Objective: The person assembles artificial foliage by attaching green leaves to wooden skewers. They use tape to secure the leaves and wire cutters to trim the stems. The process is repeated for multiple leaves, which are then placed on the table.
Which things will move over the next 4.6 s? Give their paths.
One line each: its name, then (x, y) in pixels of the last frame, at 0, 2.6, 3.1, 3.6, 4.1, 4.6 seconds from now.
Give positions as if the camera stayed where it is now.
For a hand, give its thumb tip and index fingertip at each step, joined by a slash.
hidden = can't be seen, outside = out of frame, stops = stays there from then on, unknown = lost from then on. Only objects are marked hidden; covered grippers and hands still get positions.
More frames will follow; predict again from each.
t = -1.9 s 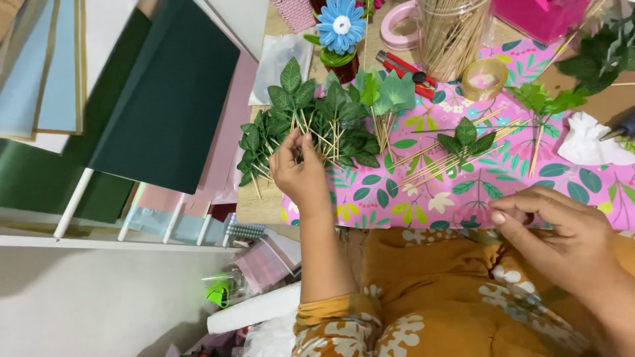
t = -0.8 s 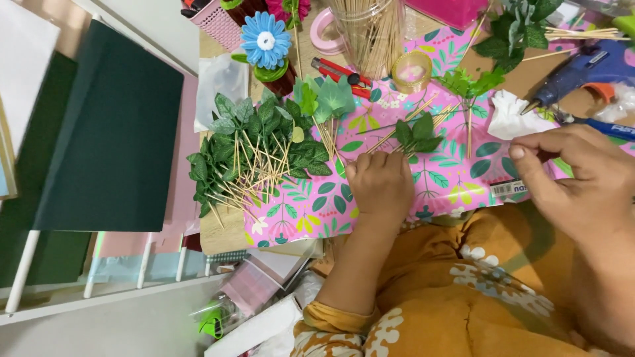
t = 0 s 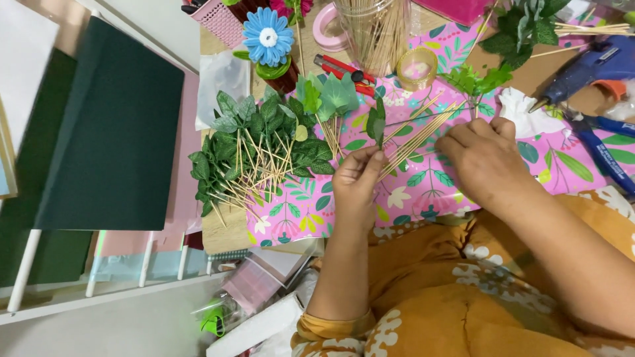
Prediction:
dark green three-leaf sprig on a skewer: (378, 127) (448, 137) (440, 135) (486, 147) (515, 147) (518, 129)
left hand: (381, 157)/(378, 150) (457, 172)/(454, 168) (451, 172)/(448, 166) (481, 181)/(477, 174) (491, 190)/(477, 182) (505, 195)/(496, 182)

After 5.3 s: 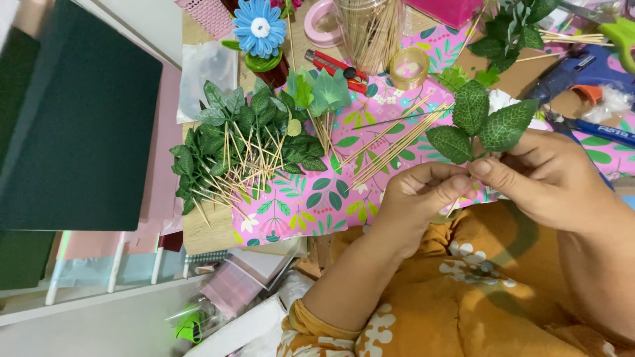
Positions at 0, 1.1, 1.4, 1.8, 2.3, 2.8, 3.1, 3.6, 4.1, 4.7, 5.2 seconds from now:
dark green three-leaf sprig on a skewer: (476, 132) (411, 89) (416, 87) (419, 87) (414, 84) (415, 85) (414, 85) (413, 83) (416, 81) (423, 82) (425, 82)
pink tape dispenser: (443, 10) outside outside outside outside outside outside outside outside outside outside
left hand: (466, 182)/(467, 175) (409, 126)/(410, 123) (415, 126)/(413, 123) (418, 126)/(416, 123) (412, 124)/(411, 122) (413, 126)/(411, 124) (413, 127)/(411, 125) (411, 123)/(411, 120) (413, 123)/(411, 120) (419, 123)/(418, 121) (419, 124)/(419, 121)
right hand: (481, 169)/(472, 155) outside outside outside outside outside outside outside outside outside outside

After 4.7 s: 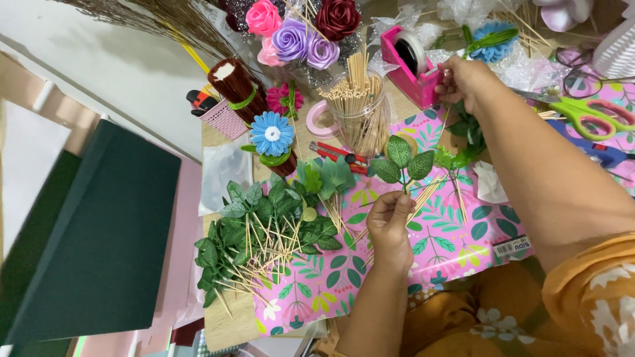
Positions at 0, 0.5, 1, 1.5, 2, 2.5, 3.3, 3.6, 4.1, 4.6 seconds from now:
dark green three-leaf sprig on a skewer: (402, 165) (404, 164) (401, 163) (400, 164) (403, 165) (391, 166) (473, 186) (479, 187) (472, 185) (482, 200)
pink tape dispenser: (412, 66) (408, 66) (408, 66) (408, 69) (410, 70) (376, 113) stops
left hand: (406, 198)/(405, 196) (406, 198)/(406, 196) (404, 197)/(403, 194) (404, 197)/(403, 195) (405, 199)/(405, 197) (394, 200)/(394, 197) (450, 228)/(448, 223) (452, 231)/(450, 224) (455, 237)/(453, 228) (441, 233)/(440, 231)
right hand: (445, 67)/(440, 73) (442, 72)/(442, 77) (442, 71)/(442, 73) (439, 75)/(437, 80) (433, 80)/(440, 87) (432, 88)/(442, 95) (475, 234)/(482, 233) (473, 231)/(484, 234) (469, 226)/(477, 231) (468, 236)/(471, 225)

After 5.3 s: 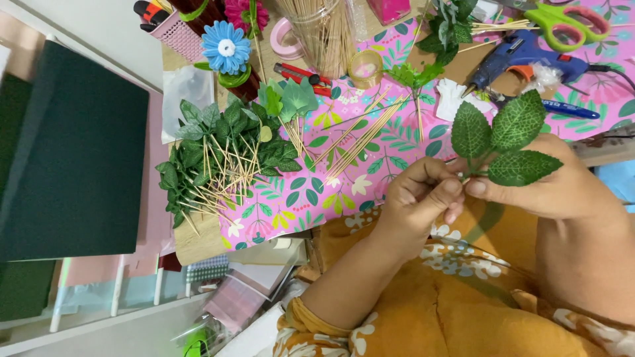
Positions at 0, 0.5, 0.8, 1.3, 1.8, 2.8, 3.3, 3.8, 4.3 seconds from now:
dark green three-leaf sprig on a skewer: (499, 146) (505, 149) (511, 151) (504, 135) (497, 151) (504, 152) (491, 129) (505, 137) (523, 139)
left hand: (456, 183)/(448, 190) (460, 186)/(451, 196) (460, 184)/(457, 192) (458, 178)/(452, 167) (445, 178)/(446, 168) (472, 196)/(469, 197) (466, 184)/(461, 180) (472, 199)/(475, 197) (483, 203)/(474, 184)
right hand: (474, 189)/(478, 182) (479, 194)/(471, 187) (482, 188)/(473, 166) (473, 168)/(474, 159) (466, 174)/(466, 164) (486, 189)/(481, 181) (479, 173)/(476, 165) (490, 187)/(480, 177) (491, 179)/(486, 171)

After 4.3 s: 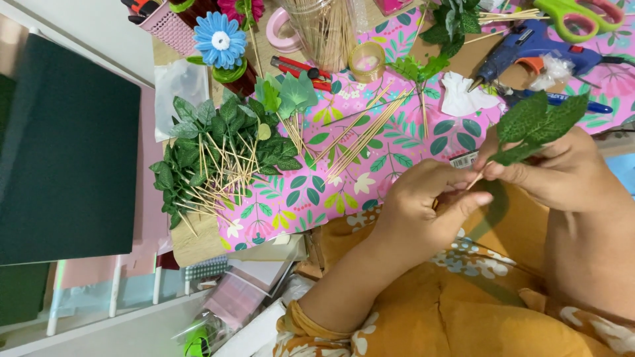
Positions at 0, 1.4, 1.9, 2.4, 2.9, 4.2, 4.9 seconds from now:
dark green three-leaf sprig on a skewer: (526, 131) (488, 118) (504, 135) (498, 126) (497, 129) (511, 143) (530, 146)
left hand: (484, 197)/(475, 177) (471, 187)/(463, 178) (472, 191)/(479, 187) (472, 186)/(477, 184) (460, 181)/(463, 175) (474, 202)/(485, 210) (488, 207)/(495, 200)
right hand: (492, 172)/(487, 164) (489, 167)/(480, 159) (490, 176)/(483, 160) (489, 175)/(489, 162) (481, 165)/(487, 159) (487, 193)/(477, 192) (488, 195)/(492, 190)

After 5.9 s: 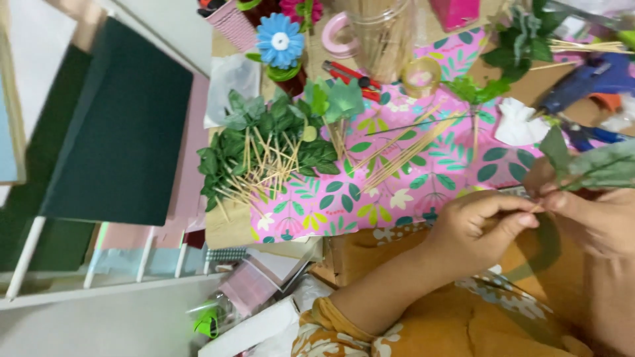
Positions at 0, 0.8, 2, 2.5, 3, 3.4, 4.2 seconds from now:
dark green three-leaf sprig on a skewer: (585, 167) (297, 107) stops
light green lobed leaf sprig on a skewer: (476, 98) (476, 98) (476, 98) (507, 84) (497, 79) (545, 57) (530, 70)
left hand: (534, 217)/(534, 207) (305, 159)/(303, 145) (307, 145)/(309, 137) (431, 163)/(444, 156) (472, 160)/(471, 143) (445, 147)/(441, 137) (406, 137)/(405, 139)
right hand: (551, 196)/(545, 187) (512, 188)/(499, 164) (511, 164)/(508, 153) (506, 133)/(517, 155) (509, 146)/(516, 158) (539, 131)/(543, 148) (530, 140)/(538, 156)

